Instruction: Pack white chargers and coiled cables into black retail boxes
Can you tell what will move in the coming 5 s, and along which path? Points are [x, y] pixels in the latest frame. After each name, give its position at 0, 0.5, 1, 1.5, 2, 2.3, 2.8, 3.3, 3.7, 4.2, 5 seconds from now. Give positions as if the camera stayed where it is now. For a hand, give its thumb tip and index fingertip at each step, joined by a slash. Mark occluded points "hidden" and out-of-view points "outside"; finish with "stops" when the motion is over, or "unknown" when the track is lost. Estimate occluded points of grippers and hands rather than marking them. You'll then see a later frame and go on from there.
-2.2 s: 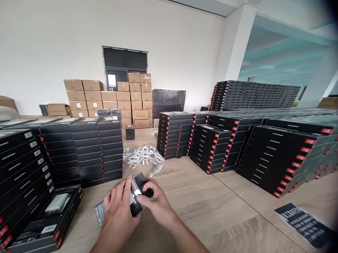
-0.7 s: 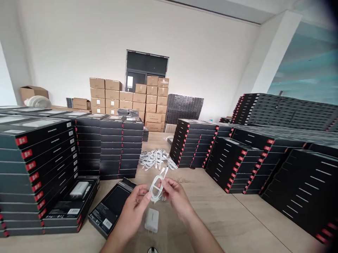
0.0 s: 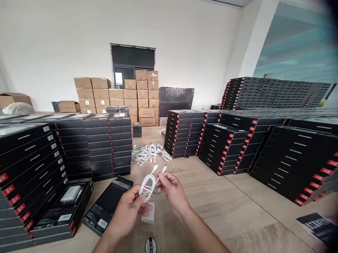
coiled white cable: [148, 186] [146, 186] [148, 197] [146, 199] [146, 193] [145, 193] [140, 188] [142, 191] [141, 191] [142, 204] [154, 191]
left hand: [149, 192]/[151, 193] [144, 188]/[146, 192] [147, 193]/[146, 202] [146, 194]/[144, 205] [143, 195]/[146, 201] [140, 196]/[145, 197] [135, 194]/[141, 193] [143, 194]/[145, 198] [141, 192]/[143, 197] [144, 198]/[147, 199] [144, 193]/[147, 192]
right hand: [160, 173]/[157, 178] [159, 173]/[157, 175] [163, 192]/[161, 191] [151, 192]/[152, 195] [150, 182]/[149, 183] [149, 181]/[148, 180] [140, 190]/[140, 186] [141, 187]/[141, 189] [148, 180]/[148, 189] [148, 191]/[143, 198] [153, 177]/[150, 178]

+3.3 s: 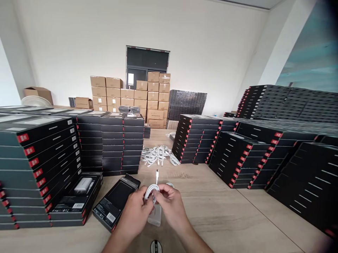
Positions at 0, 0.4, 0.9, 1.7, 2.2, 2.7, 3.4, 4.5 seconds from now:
clear tray with white charger: [155, 228] [155, 228] [155, 228] [155, 228] [156, 227] [155, 182] [148, 181] [139, 180]
coiled white cable: [153, 193] [151, 193] [152, 206] [164, 194] [181, 193] [170, 190] [152, 193] [146, 191]
left hand: [153, 196]/[154, 200] [150, 194]/[152, 199] [153, 200]/[156, 201] [154, 195]/[157, 194] [145, 230]/[147, 223] [154, 191]/[146, 179] [150, 188]/[144, 178] [144, 190]/[143, 175]
right hand: [152, 189]/[151, 190] [158, 183]/[157, 191] [158, 194]/[153, 199] [165, 180]/[160, 181] [184, 172]/[181, 179] [182, 177]/[172, 171] [163, 184]/[157, 173] [156, 186]/[152, 176]

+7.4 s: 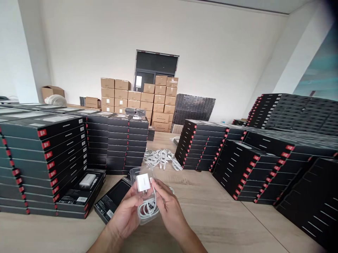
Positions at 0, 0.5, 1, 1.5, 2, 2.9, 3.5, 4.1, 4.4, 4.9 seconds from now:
black retail box: [112, 200] [112, 200] [112, 200] [112, 200] [133, 208] [139, 199] [159, 209] [163, 211] [161, 216] [164, 217]
clear tray with white charger: [145, 194] [144, 194] [145, 195] [158, 202] [161, 177] [156, 184] [165, 182] [162, 194] [160, 198] [163, 206]
coiled white cable: [148, 207] [146, 208] [145, 208] [154, 214] [151, 178] [148, 193] [153, 201] [159, 210] [163, 215] [164, 220]
left hand: [145, 202]/[148, 180] [139, 201]/[146, 175] [139, 202]/[145, 179] [136, 185]/[132, 172] [135, 217]/[145, 186] [138, 211]/[147, 174] [158, 213]/[146, 175] [156, 203]/[143, 171] [154, 204]/[154, 183] [152, 206]/[152, 182]
right hand: [158, 193]/[151, 179] [165, 185]/[160, 174] [149, 214]/[146, 190] [170, 186]/[167, 179] [175, 182]/[178, 171] [180, 181]/[172, 171] [179, 182]/[173, 176] [179, 181]/[169, 180] stops

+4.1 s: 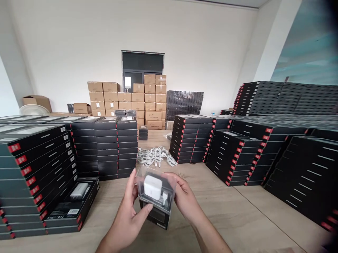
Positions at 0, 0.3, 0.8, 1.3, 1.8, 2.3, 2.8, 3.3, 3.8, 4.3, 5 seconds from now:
black retail box: [155, 209] [154, 214] [157, 214] [150, 206] [151, 209] [150, 210] [131, 186] [84, 199] [85, 198] [73, 192] [73, 192]
clear tray with white charger: [155, 192] [153, 196] [157, 204] [151, 208] [151, 211] [151, 211] hidden hidden hidden [79, 184] [79, 184]
coiled white cable: [153, 208] [157, 213] [158, 217] hidden hidden hidden hidden hidden hidden hidden hidden
black retail box: hidden hidden hidden hidden hidden hidden hidden hidden hidden [243, 136] [144, 184]
left hand: [150, 201]/[135, 172] [148, 203]/[147, 182] [146, 205]/[144, 182] [141, 195]/[140, 191] [138, 195]/[142, 192] [138, 198]/[145, 193] [131, 200]/[132, 170] [75, 222]/[99, 199] [72, 221]/[98, 204] [154, 208]/[155, 210] [126, 180]/[136, 176]
right hand: [170, 176]/[161, 177] [168, 177]/[160, 177] [168, 177]/[160, 175] [162, 185]/[163, 189] [160, 191]/[159, 190] [161, 200]/[159, 195] [162, 180]/[158, 175] [160, 189]/[154, 187] [174, 189]/[166, 182] [197, 170]/[195, 156] [151, 204]/[140, 188]

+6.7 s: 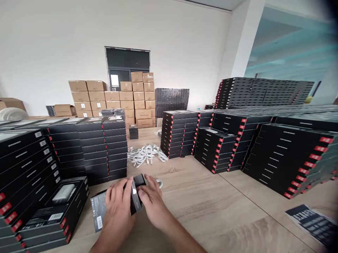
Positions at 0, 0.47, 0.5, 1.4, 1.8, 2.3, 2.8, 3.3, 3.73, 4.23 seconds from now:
coiled white cable: [159, 184] [159, 184] [159, 184] [149, 184] [138, 202] [137, 193] [138, 192] [137, 199] [140, 194] [139, 194]
black retail box: [117, 202] [102, 211] [102, 211] [99, 215] stops
clear tray with white charger: hidden [158, 185] [161, 191] [141, 228] stops
left hand: [126, 205]/[134, 177] [118, 201]/[113, 177] [117, 200]/[111, 177] [139, 195]/[141, 192] [138, 195]/[136, 205] [140, 193]/[145, 196] [139, 194]/[144, 196] [137, 191]/[142, 198] [137, 191]/[141, 201] [135, 190]/[136, 202]
right hand: [141, 193]/[136, 193] [166, 169]/[164, 170] [166, 170]/[163, 172] [148, 178]/[145, 180] [140, 186]/[139, 193] [149, 177]/[146, 184] [147, 179]/[144, 187] [147, 181]/[145, 182] [145, 184]/[147, 184] [151, 177]/[152, 179]

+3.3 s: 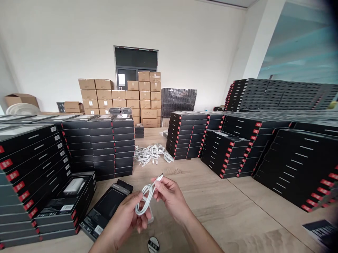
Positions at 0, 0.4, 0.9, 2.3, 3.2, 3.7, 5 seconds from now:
coiled white cable: [145, 198] [149, 193] [147, 193] [158, 236] [149, 203] [145, 196] [149, 199]
right hand: [155, 181]/[153, 182] [153, 184]/[155, 184] [159, 177]/[159, 179] [153, 211]/[150, 214] [152, 190]/[149, 194] [150, 189]/[144, 191] [148, 186]/[145, 179]

